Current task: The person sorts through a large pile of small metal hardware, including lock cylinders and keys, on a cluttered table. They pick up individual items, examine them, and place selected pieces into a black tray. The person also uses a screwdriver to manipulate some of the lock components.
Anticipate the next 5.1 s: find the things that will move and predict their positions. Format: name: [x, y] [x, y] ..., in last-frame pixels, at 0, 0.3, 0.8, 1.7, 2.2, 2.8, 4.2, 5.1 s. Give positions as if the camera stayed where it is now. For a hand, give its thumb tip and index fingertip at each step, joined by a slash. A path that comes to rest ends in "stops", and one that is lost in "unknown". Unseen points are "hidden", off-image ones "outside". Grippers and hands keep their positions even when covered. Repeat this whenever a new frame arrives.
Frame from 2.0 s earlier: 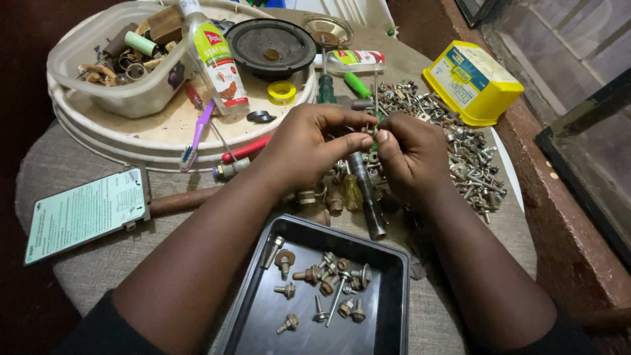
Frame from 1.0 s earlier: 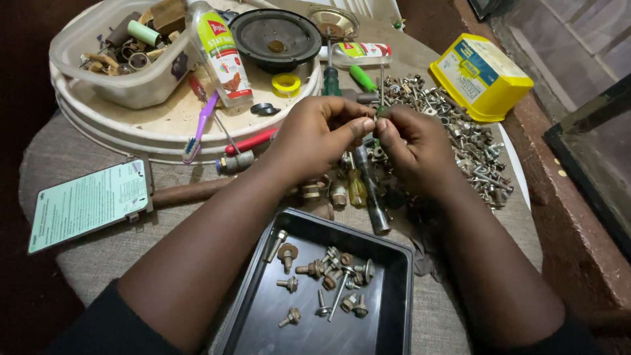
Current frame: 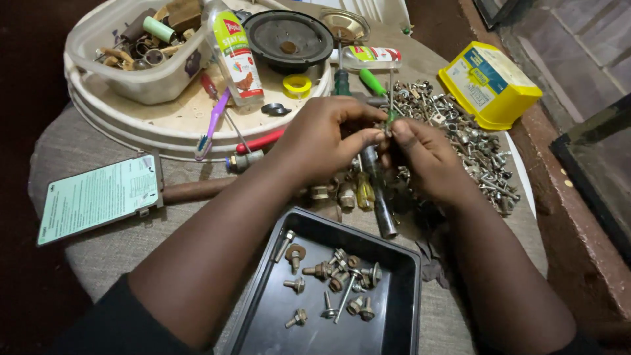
small metal bolt with rusty washer: [385, 128] [382, 124] [379, 124] [357, 105] [366, 108] [377, 113] [387, 117] [387, 110]
left hand: [381, 132]/[387, 116] [375, 127]/[381, 113] [373, 125]/[381, 109] [355, 112]/[359, 96] [368, 129]/[366, 116] [371, 108]/[368, 108] [378, 126]/[387, 102] [375, 114]/[387, 94]
right hand: [400, 126]/[380, 146] [383, 136]/[385, 123] [384, 134]/[392, 109] [378, 136]/[377, 119] [361, 162]/[357, 153] [376, 138]/[389, 113] [396, 120]/[396, 110] [395, 117]/[399, 107]

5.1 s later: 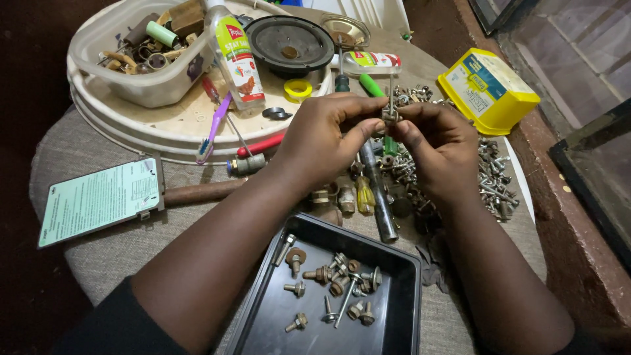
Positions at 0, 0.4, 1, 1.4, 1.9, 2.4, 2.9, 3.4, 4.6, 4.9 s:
small metal bolt with rusty washer: [389, 115] [391, 118] [388, 121] [394, 124] [390, 130] [386, 124] [385, 124] [392, 135] [385, 126] [386, 121]
left hand: [378, 119]/[390, 100] [384, 123]/[395, 105] [379, 123]/[391, 108] [383, 125]/[394, 111] [384, 132]/[396, 116] [379, 125]/[389, 111] [376, 118]/[387, 105] [384, 131]/[393, 116] [377, 125]/[389, 111] [376, 120]/[387, 107]
right hand: [397, 122]/[401, 112] [409, 114]/[395, 126] [400, 123]/[393, 128] [411, 126]/[396, 148] [393, 124]/[376, 125] [396, 127]/[383, 128] [389, 138]/[391, 122] [398, 136]/[398, 156] [399, 122]/[386, 131] [401, 125]/[392, 129]

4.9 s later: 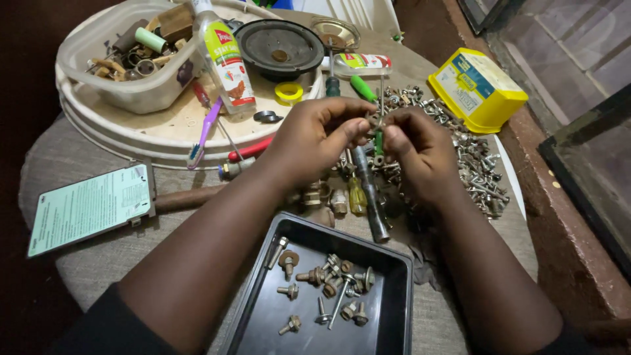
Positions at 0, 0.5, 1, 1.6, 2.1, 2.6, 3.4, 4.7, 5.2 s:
small metal bolt with rusty washer: [376, 122] [381, 128] [375, 125] [376, 119] [377, 126] [377, 124] [383, 126] [370, 128] [364, 130]
left hand: [365, 121]/[376, 109] [373, 130]/[384, 113] [368, 122]/[378, 106] [362, 115]/[375, 98] [368, 123]/[382, 107] [372, 131]/[383, 107] [377, 135]/[387, 111] [364, 130]/[376, 109] [354, 136]/[373, 109]
right hand: [390, 126]/[383, 130] [386, 129]/[389, 166] [383, 128]/[380, 123] [379, 129]/[385, 118] [393, 128]/[382, 154] [385, 133]/[380, 120] [398, 126]/[380, 131] [377, 132]/[373, 122] [371, 135]/[366, 132]

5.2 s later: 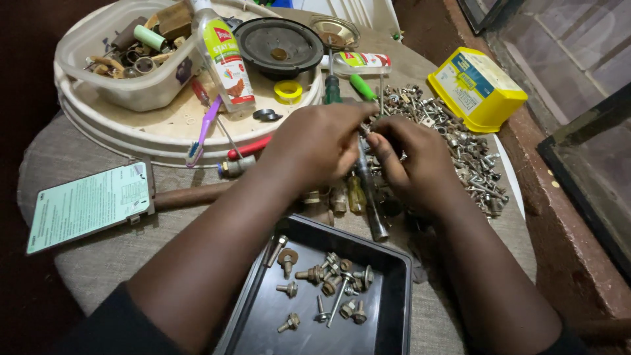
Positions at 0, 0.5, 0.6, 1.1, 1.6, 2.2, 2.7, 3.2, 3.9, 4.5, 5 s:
small metal bolt with rusty washer: [366, 129] [371, 121] [371, 120] [371, 119] [373, 127] [371, 130] [366, 127] [349, 135] [338, 129] [341, 133] [355, 141]
small metal nut: hidden hidden hidden hidden hidden hidden [380, 129] hidden hidden hidden [377, 143]
left hand: [355, 135]/[375, 109] [365, 120]/[372, 110] [363, 117]/[370, 111] [364, 112]/[371, 108] [365, 128]/[380, 109] [365, 115]/[358, 137] [353, 110]/[356, 134] [352, 137]/[348, 131] [339, 134]/[344, 121] [342, 139]/[347, 126] [354, 152]/[365, 132]
right hand: [372, 134]/[368, 131] [373, 129]/[372, 128] [376, 129]/[371, 132] [381, 121]/[365, 134] [371, 140]/[367, 134] [377, 132]/[367, 134] [384, 126]/[395, 132] [366, 167]/[364, 147] [346, 175]/[336, 159] [359, 167]/[348, 145] [378, 147]/[385, 128]

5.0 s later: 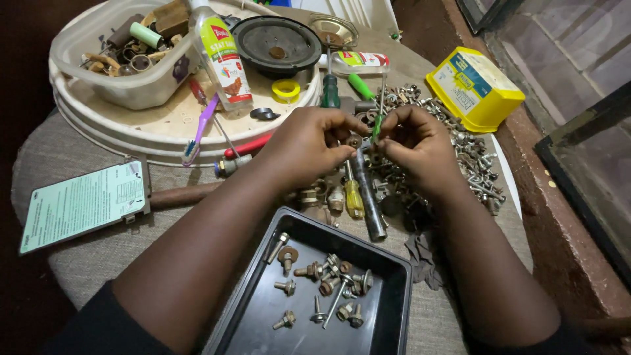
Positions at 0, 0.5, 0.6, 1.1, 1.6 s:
small metal bolt with rusty washer: [354, 142] [368, 130] stops
small metal nut: [376, 144] [370, 141] [373, 138] [370, 132] hidden
left hand: [353, 153]/[363, 132] [366, 129]/[372, 120] [362, 136]/[368, 126] [356, 129]/[367, 129] [363, 133]/[369, 131]

